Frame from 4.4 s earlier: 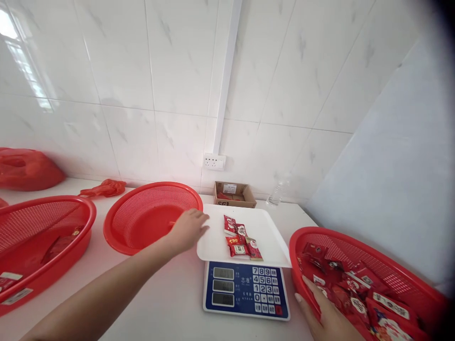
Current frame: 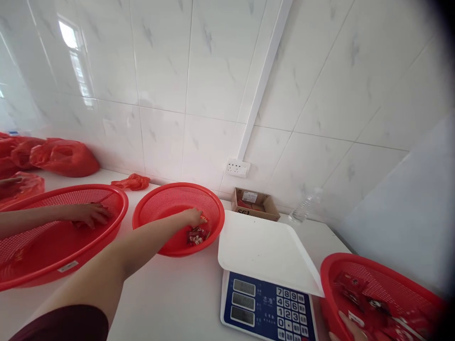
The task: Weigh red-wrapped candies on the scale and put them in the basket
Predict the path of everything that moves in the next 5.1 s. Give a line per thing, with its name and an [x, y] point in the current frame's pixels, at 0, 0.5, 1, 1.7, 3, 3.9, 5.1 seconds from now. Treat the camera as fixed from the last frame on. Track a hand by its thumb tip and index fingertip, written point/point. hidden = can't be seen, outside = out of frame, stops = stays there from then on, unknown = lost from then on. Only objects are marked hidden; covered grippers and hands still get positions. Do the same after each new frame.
large shiny red candy packet: hidden hidden hidden hidden hidden [255, 247] [225, 250]

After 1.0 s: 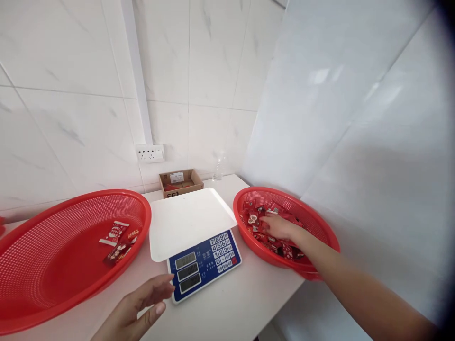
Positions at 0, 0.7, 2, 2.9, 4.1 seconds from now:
large shiny red candy packet: hidden hidden hidden [174, 230] [140, 255]
left hand: [161, 299]/[171, 280] [170, 312]/[179, 291] [182, 295]/[190, 272] [166, 227]/[170, 225] [125, 257]/[134, 247]
right hand: [265, 234]/[258, 223] [276, 229]/[270, 230] [268, 204]/[262, 199] [180, 232]/[181, 228] [185, 227]/[178, 218]

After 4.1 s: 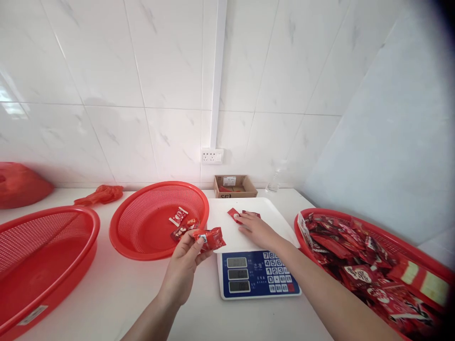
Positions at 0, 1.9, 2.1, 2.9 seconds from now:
large shiny red candy packet: [210, 239] hidden [213, 283] [202, 289]
white and red packet: [304, 230] [313, 234] [326, 237] hidden
right hand: [239, 229]/[232, 218] [344, 255]/[334, 240] [360, 240]/[354, 228] [294, 235]/[286, 218]

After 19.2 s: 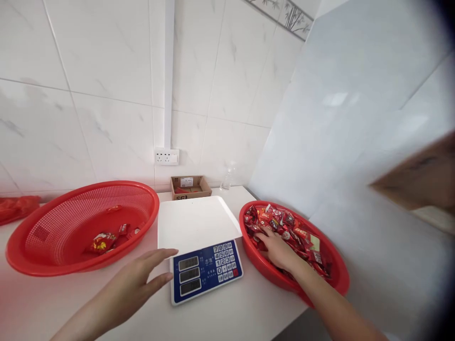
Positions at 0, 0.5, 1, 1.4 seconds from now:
handful of red candy packets: hidden [273, 221] [188, 235] [181, 229]
left hand: [170, 273]/[177, 252] [178, 279]/[185, 263] [187, 229]/[201, 227] [173, 221]/[188, 219]
right hand: [264, 249]/[254, 235] [279, 227]/[271, 222] [199, 245]/[193, 239] [193, 228]/[190, 225]

